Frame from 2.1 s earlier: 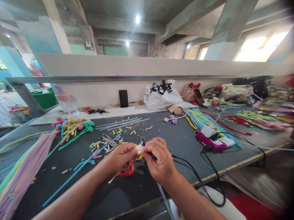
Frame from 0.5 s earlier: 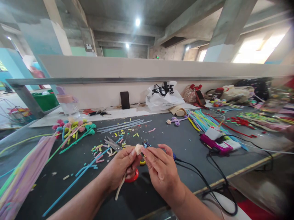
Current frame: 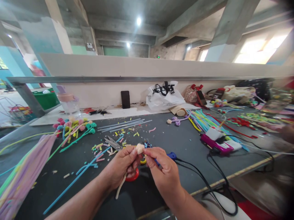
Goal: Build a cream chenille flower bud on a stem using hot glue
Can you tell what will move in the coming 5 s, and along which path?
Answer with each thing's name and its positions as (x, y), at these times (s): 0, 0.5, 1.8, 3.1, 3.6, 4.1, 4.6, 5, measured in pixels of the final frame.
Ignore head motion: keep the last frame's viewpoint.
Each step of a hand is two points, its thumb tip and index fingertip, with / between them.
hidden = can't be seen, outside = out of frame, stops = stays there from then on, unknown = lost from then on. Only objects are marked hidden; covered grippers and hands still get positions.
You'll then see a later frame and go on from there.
cream chenille flower bud with stem: (140, 149) (141, 151) (142, 154) (142, 154) (142, 155) (147, 151) (158, 145) (150, 149)
left hand: (138, 149)/(138, 159) (140, 152)/(141, 160) (142, 153)/(139, 163) (141, 153)/(138, 164) (141, 154)/(139, 166) (149, 152)/(149, 161) (147, 143)/(148, 145) (143, 151)/(147, 152)
right hand: (148, 156)/(143, 153) (147, 155)/(145, 154) (147, 155)/(147, 161) (147, 155)/(147, 159) (147, 157)/(147, 161) (144, 155)/(139, 145) (158, 147)/(151, 152) (150, 151)/(150, 163)

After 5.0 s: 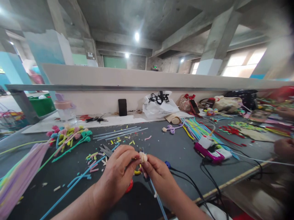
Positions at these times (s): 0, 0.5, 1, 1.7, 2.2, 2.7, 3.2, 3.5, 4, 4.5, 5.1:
left hand: (137, 161)/(140, 162) (142, 163)/(137, 166) (142, 165)/(139, 169) (138, 159)/(138, 167) (138, 162)/(138, 165) (137, 163)/(140, 166) (138, 164)/(140, 168) (136, 162)/(139, 166) (137, 160)/(139, 163) (137, 159)/(139, 160) (141, 164)/(140, 168)
right hand: (143, 161)/(143, 172) (142, 165)/(145, 178) (145, 164)/(148, 177) (142, 164)/(144, 176) (143, 164)/(141, 173) (143, 164)/(143, 175) (144, 165)/(142, 175) (143, 166)/(142, 177) (143, 164)/(144, 178) (144, 160)/(142, 171) (143, 163)/(144, 177)

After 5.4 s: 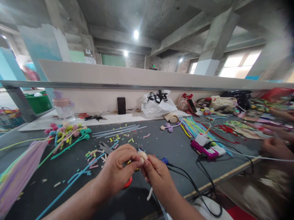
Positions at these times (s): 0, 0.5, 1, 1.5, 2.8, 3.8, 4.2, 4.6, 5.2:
left hand: (141, 160)/(140, 167) (140, 161)/(141, 169) (135, 156)/(142, 155) (137, 159)/(137, 160) (139, 158)/(136, 161) (139, 159)/(139, 170) (142, 159)/(139, 170) (135, 157)/(138, 158) (139, 162)/(139, 172)
right hand: (143, 160)/(145, 174) (141, 160)/(144, 173) (144, 156)/(142, 167) (145, 157)/(141, 168) (143, 158)/(141, 170) (141, 160)/(140, 166) (141, 161)/(141, 169) (145, 158)/(140, 163) (144, 158)/(141, 167)

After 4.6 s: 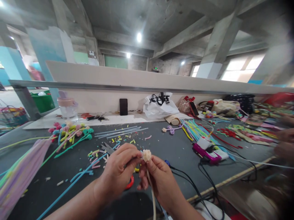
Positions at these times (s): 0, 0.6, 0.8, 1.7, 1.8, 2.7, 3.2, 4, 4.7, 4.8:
left hand: (138, 158)/(141, 159) (142, 164)/(142, 174) (141, 161)/(140, 169) (143, 163)/(143, 168) (143, 163)/(143, 169) (143, 162)/(142, 165) (144, 164)/(144, 169) (137, 157)/(140, 157) (142, 161)/(142, 163) (142, 159)/(140, 164)
right hand: (147, 159)/(142, 165) (147, 160)/(143, 169) (147, 160)/(143, 169) (145, 162)/(144, 172) (145, 162)/(143, 173) (146, 164)/(144, 173) (146, 164)/(145, 172) (152, 158)/(144, 164) (146, 163)/(144, 177) (146, 163)/(144, 178)

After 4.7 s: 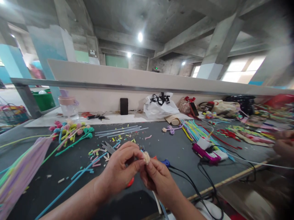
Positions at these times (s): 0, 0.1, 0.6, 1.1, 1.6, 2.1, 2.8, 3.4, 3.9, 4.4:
left hand: (143, 159)/(143, 162) (143, 158)/(142, 162) (144, 158)/(142, 164) (145, 158)/(142, 167) (144, 160)/(143, 167) (139, 158)/(143, 158) (144, 159)/(142, 164) (146, 160)/(143, 170) (139, 152)/(140, 158) (138, 154)/(140, 155)
right hand: (147, 161)/(144, 175) (147, 161)/(144, 176) (147, 161)/(144, 175) (147, 161)/(144, 177) (147, 159)/(144, 172) (146, 160)/(144, 176) (147, 161)/(145, 175) (146, 162)/(145, 177) (147, 158)/(141, 163) (146, 159)/(142, 167)

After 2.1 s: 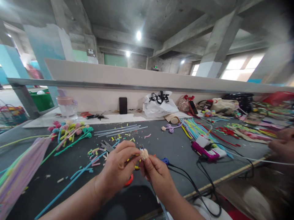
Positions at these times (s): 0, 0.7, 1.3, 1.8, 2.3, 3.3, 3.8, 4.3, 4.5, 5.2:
left hand: (138, 156)/(141, 156) (143, 157)/(141, 163) (144, 158)/(142, 168) (137, 150)/(138, 157) (136, 153)/(139, 154) (141, 157)/(138, 159) (142, 160)/(140, 162) (141, 163)/(141, 168) (142, 164)/(143, 169) (148, 164)/(154, 157)
right hand: (145, 158)/(143, 174) (145, 159)/(144, 174) (145, 160)/(144, 175) (145, 156)/(140, 161) (145, 157)/(140, 165) (142, 160)/(142, 170) (143, 161)/(142, 170) (143, 162)/(143, 173) (144, 162)/(144, 174) (146, 159)/(141, 174)

